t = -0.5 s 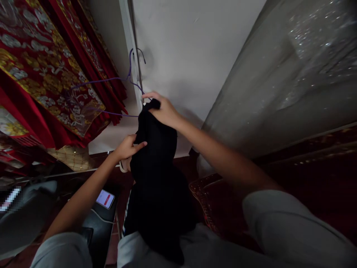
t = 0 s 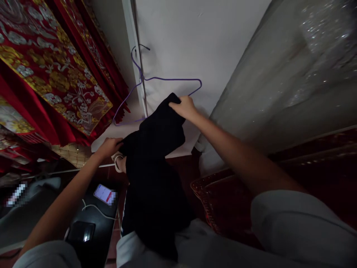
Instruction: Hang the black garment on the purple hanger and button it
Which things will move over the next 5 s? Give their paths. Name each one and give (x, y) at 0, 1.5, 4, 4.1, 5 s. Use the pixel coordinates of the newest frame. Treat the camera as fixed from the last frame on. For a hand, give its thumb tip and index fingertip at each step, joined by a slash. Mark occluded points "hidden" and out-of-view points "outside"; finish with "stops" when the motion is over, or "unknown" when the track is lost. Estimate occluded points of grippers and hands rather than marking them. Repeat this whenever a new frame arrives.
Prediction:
black garment: (153, 164) (151, 145) (147, 151) (146, 153) (153, 149)
left hand: (122, 144)/(122, 145) (114, 99)/(112, 102) unknown
right hand: (169, 104)/(174, 108) (204, 65)/(175, 82) (150, 153)/(149, 147) (153, 154)/(152, 153) (162, 163)/(159, 148)

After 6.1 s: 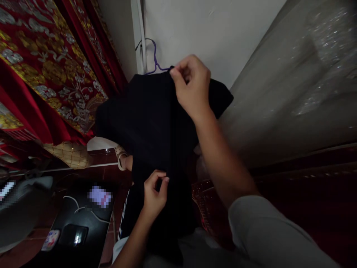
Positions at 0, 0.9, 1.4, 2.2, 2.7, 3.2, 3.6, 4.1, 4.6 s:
black garment: (162, 149) (156, 153) (154, 163) (150, 187) (154, 175) (154, 171) (157, 166) (153, 166) (155, 160)
purple wire hanger: (157, 73) (157, 73) (157, 73) (157, 73) (157, 73) (157, 73) (157, 73) (149, 85) (148, 84)
left hand: (166, 176)/(168, 179) (154, 85)/(152, 94) unknown
right hand: (167, 73)/(169, 81) (155, 107)/(156, 112) (166, 149)/(166, 153) (145, 148)/(139, 149) (147, 108)/(147, 108) (157, 103)/(154, 109) (178, 107)/(186, 110) (177, 113)/(177, 99) (203, 116)/(208, 112)

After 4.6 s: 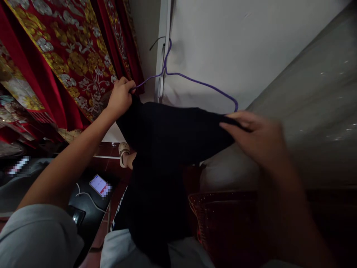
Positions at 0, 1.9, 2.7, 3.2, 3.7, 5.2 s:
black garment: (159, 160) (176, 143) (143, 165) (157, 147) (161, 154) (156, 150)
purple wire hanger: (166, 82) (193, 54) (123, 115) (145, 64) (162, 79) (156, 82)
left hand: (136, 89)/(134, 95) (148, 72)/(149, 73) (126, 116)/(120, 124) (128, 117)/(134, 104) (151, 144)/(149, 145) (171, 154)/(168, 150)

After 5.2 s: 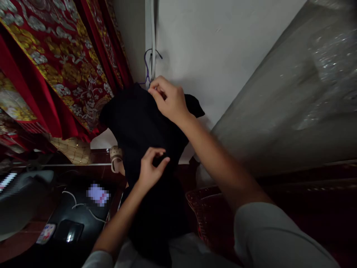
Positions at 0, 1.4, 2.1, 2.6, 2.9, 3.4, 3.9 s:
black garment: (153, 153) (151, 160) (147, 186) (153, 181) (152, 172) stops
right hand: (150, 88)/(151, 91) (150, 151)/(151, 152) (139, 150)/(140, 138) (152, 142)/(157, 139) (167, 107)/(175, 111) (163, 96)/(167, 101) (161, 111)/(163, 114)

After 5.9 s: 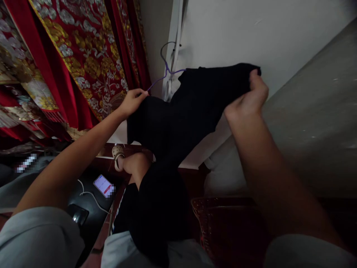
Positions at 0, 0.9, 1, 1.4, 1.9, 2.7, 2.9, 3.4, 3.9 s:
black garment: (167, 145) (151, 183) (145, 182) (163, 141) (173, 152) (166, 154) (167, 156) stops
purple wire hanger: (169, 79) (159, 128) (149, 124) (196, 63) (178, 76) (179, 87) stops
left hand: (148, 92)/(146, 98) (187, 135)/(184, 124) (168, 130)/(170, 113) (107, 86)/(117, 88) (167, 144)/(175, 129) (172, 177)/(159, 158) (174, 178)/(173, 171) (178, 179)/(181, 179) (176, 179)/(177, 183)
right hand: (252, 67)/(227, 62) (161, 138)/(162, 118) (167, 136)/(170, 117) (201, 109)/(223, 79) (199, 116)/(209, 79) (168, 167)/(174, 159) (171, 172)/(176, 164) (184, 171)/(179, 166) (191, 142)/(185, 142)

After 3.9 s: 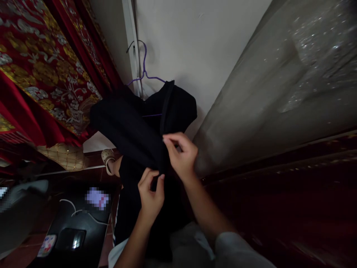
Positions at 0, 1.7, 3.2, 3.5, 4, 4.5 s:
black garment: (151, 153) (154, 171) (152, 164) (147, 163) (157, 151) (154, 149)
purple wire hanger: (145, 84) (145, 84) (156, 80) (148, 84) (142, 79) (142, 76)
left hand: (162, 174)/(164, 178) (121, 126)/(119, 134) (113, 119)/(122, 113) (120, 100)/(125, 97) (115, 88)/(112, 89) (131, 83)/(131, 71)
right hand: (167, 136)/(163, 137) (148, 135)/(146, 135) (172, 110)/(179, 107) (171, 106)/(171, 102) unknown

